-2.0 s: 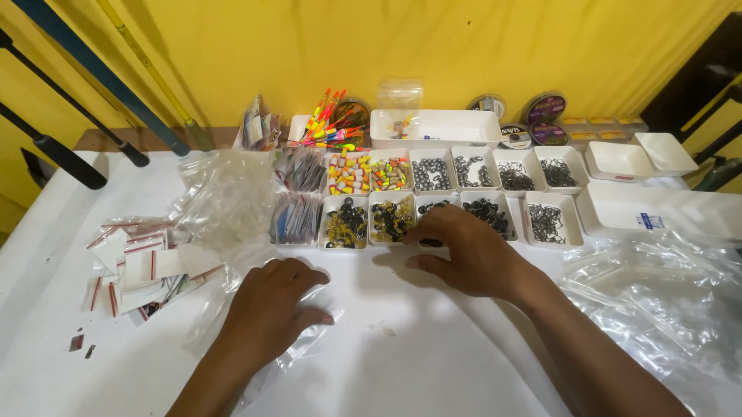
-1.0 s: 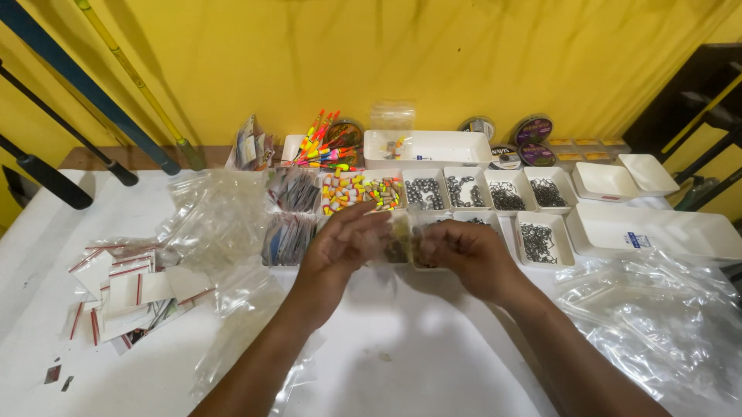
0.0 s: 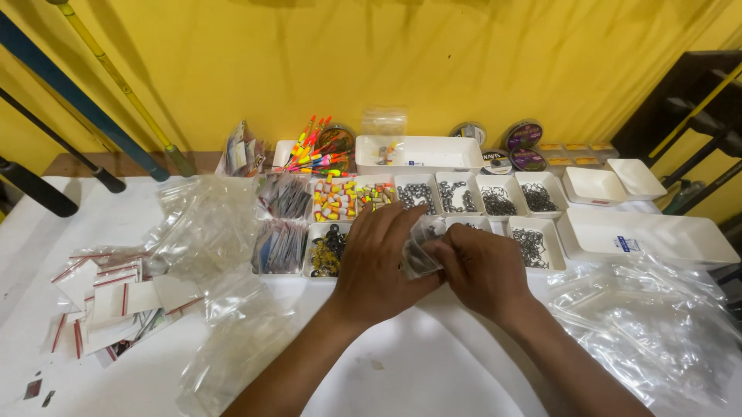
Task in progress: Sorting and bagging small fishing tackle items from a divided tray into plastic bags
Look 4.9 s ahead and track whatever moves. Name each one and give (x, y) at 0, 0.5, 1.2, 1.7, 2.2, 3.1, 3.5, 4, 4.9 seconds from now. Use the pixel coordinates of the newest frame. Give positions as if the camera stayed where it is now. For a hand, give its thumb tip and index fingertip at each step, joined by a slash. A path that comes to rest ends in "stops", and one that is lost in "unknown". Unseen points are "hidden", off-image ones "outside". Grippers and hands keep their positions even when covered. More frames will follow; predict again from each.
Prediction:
small clear zip bag: (422, 248) (423, 248) (420, 250) (419, 256) (418, 249) (432, 258) (432, 269) (433, 268) (430, 254)
left hand: (445, 272)/(426, 205) (444, 265)/(426, 209) (440, 266)/(424, 205) (436, 270)/(427, 209) (434, 269)/(429, 212) (449, 293)/(437, 223) (436, 285)/(439, 229) (451, 308)/(443, 228) (457, 276)/(429, 225)
right hand: (435, 242)/(452, 257) (449, 234)/(445, 225) (432, 240)/(446, 251) (420, 258)/(419, 242) (433, 248)/(430, 265) (449, 263)/(430, 265) (433, 266)/(421, 276) (437, 276)/(429, 283) (478, 218)/(468, 214)

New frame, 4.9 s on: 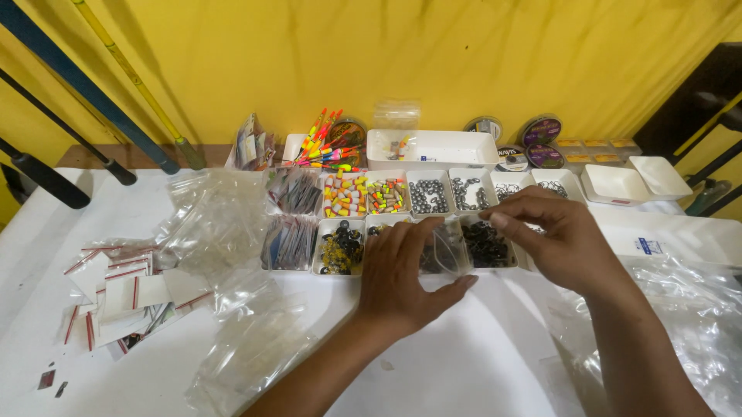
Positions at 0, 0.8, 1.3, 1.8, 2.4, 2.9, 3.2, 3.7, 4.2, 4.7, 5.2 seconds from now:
small clear zip bag: (443, 255) (450, 279) (442, 274) (442, 273) (443, 267) (433, 264) (419, 262) (418, 258) (428, 255) (430, 258) (436, 260)
small yellow, white and orange float: hidden hidden hidden hidden hidden hidden hidden (358, 194) (442, 216) (416, 280) hidden
small gray metal sinker: hidden hidden hidden (464, 200) (443, 259) hidden hidden hidden hidden hidden hidden
left hand: (471, 278)/(442, 224) (483, 301)/(450, 247) (479, 290)/(439, 239) (476, 289)/(437, 237) (473, 285)/(429, 236) (464, 278)/(425, 236) (442, 268)/(402, 230) (443, 264)/(401, 231) (453, 271)/(410, 234) (459, 270)/(413, 232) (465, 276)/(422, 233)
right hand: (494, 218)/(483, 213) (465, 195)/(471, 191) (472, 200)/(470, 196) (468, 193)/(474, 195) (444, 262)/(448, 262) (432, 212)/(442, 219) (384, 186)/(370, 182) (362, 199)/(353, 190) (443, 224)/(428, 218) (448, 235)/(437, 228) (527, 195)/(528, 191)

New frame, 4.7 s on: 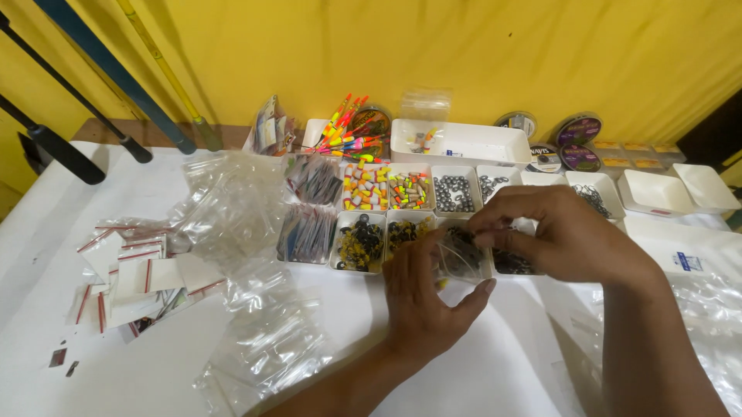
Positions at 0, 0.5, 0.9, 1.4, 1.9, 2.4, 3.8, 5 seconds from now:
small clear zip bag: (459, 262) (464, 264) (465, 264) (467, 263) (466, 263) (465, 263) (456, 264) (422, 121)
small yellow, white and orange float: (442, 284) hidden hidden hidden hidden hidden hidden (429, 140)
small dark fishing hook: hidden hidden hidden (552, 194) (554, 186) (559, 179) (462, 270) hidden
left hand: (490, 278)/(442, 233) (494, 283)/(450, 234) (494, 283)/(450, 234) (494, 282)/(452, 234) (494, 283)/(452, 235) (494, 283)/(451, 235) (500, 282)/(438, 231) (502, 295)/(484, 295)
right hand: (481, 239)/(468, 231) (560, 198)/(561, 194) (548, 207)/(550, 206) (562, 191)/(560, 195) (560, 181)/(572, 196) (564, 174)/(581, 193) (463, 277)/(469, 264) (442, 105)/(436, 95)

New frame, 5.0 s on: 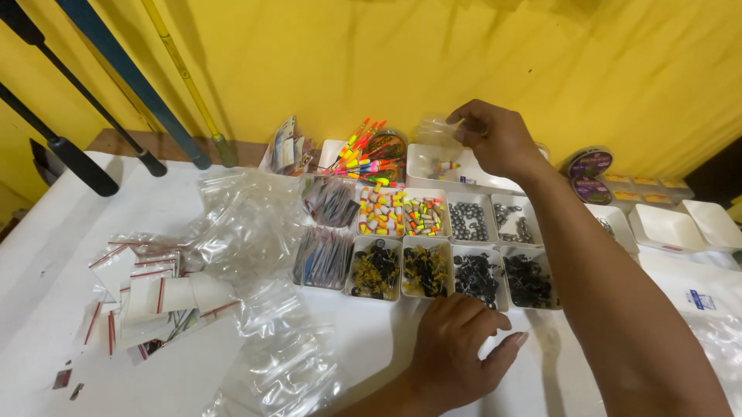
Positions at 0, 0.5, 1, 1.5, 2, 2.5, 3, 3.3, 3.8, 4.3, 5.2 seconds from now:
small clear zip bag: hidden hidden hidden (533, 364) (497, 308) (494, 291) (477, 290) (472, 294) (477, 289) (474, 289) (482, 299)
left hand: (522, 333)/(503, 331) (531, 397)/(558, 354) outside/(537, 375) (529, 384)/(504, 385) (490, 303)/(468, 327) (533, 344)/(501, 240) (495, 315)/(482, 236) (495, 321)/(482, 259) (484, 312)/(466, 253) (476, 319)/(474, 242) (485, 312)/(490, 267)
right hand: (459, 134)/(453, 123) (448, 130)/(462, 97) (569, 129)/(590, 108) (566, 205)/(577, 188) (521, 301)/(507, 304) (508, 274)/(513, 284) (486, 268)/(505, 291) (480, 287)/(508, 300) (503, 279)/(498, 280) (477, 313)/(476, 311) (490, 307)/(493, 320)

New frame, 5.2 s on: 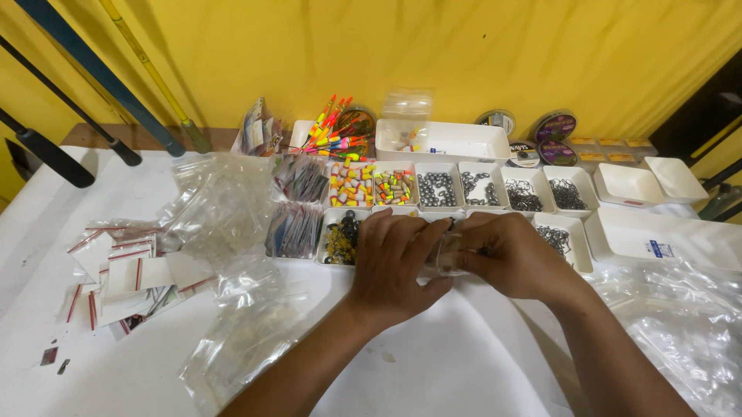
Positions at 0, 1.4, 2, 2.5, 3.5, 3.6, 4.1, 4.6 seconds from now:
small clear zip bag: (442, 255) (445, 267) (431, 247) (432, 251) (437, 251) (439, 250) (425, 248) (420, 244)
small gray metal sinker: hidden hidden hidden (462, 202) (445, 226) hidden hidden hidden
left hand: (448, 269)/(446, 223) (467, 272)/(446, 234) (451, 256)/(427, 216) (451, 260)/(426, 219) (454, 260)/(420, 222) (458, 264)/(424, 223) (441, 253)/(410, 221) (439, 249)/(407, 216)
right hand: (448, 261)/(451, 273) (473, 191)/(478, 182) (479, 186)/(475, 185) (468, 208)/(470, 201) (450, 225)/(451, 224) (458, 202)/(449, 202) (379, 181)/(377, 174) (370, 177)/(369, 175)

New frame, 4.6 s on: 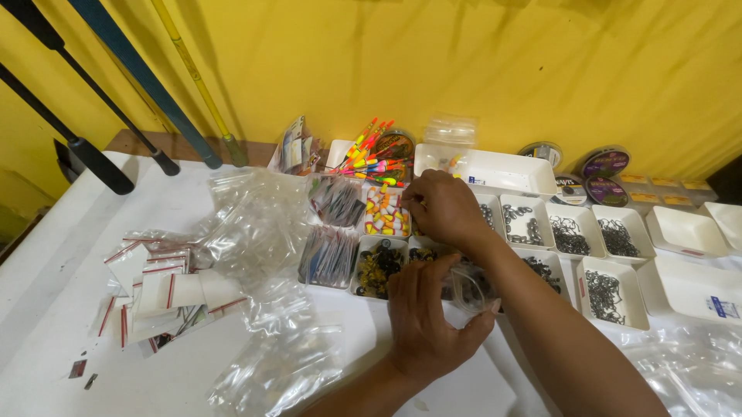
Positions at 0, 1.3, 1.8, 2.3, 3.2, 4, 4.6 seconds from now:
small clear zip bag: (468, 290) (478, 318) (473, 302) (493, 309) stops
small yellow, white and orange float: hidden (517, 254) (462, 322) hidden hidden hidden hidden
left hand: (489, 298)/(455, 258) (513, 330)/(469, 274) (508, 313)/(466, 255) (518, 327)/(496, 269) (515, 321)/(492, 266) stops
right hand: (407, 203)/(405, 201) (542, 251)/(527, 249) (503, 292)/(486, 286) (591, 235)/(578, 232) (601, 229)/(587, 229) (580, 237)/(568, 236) (586, 236)/(575, 238)

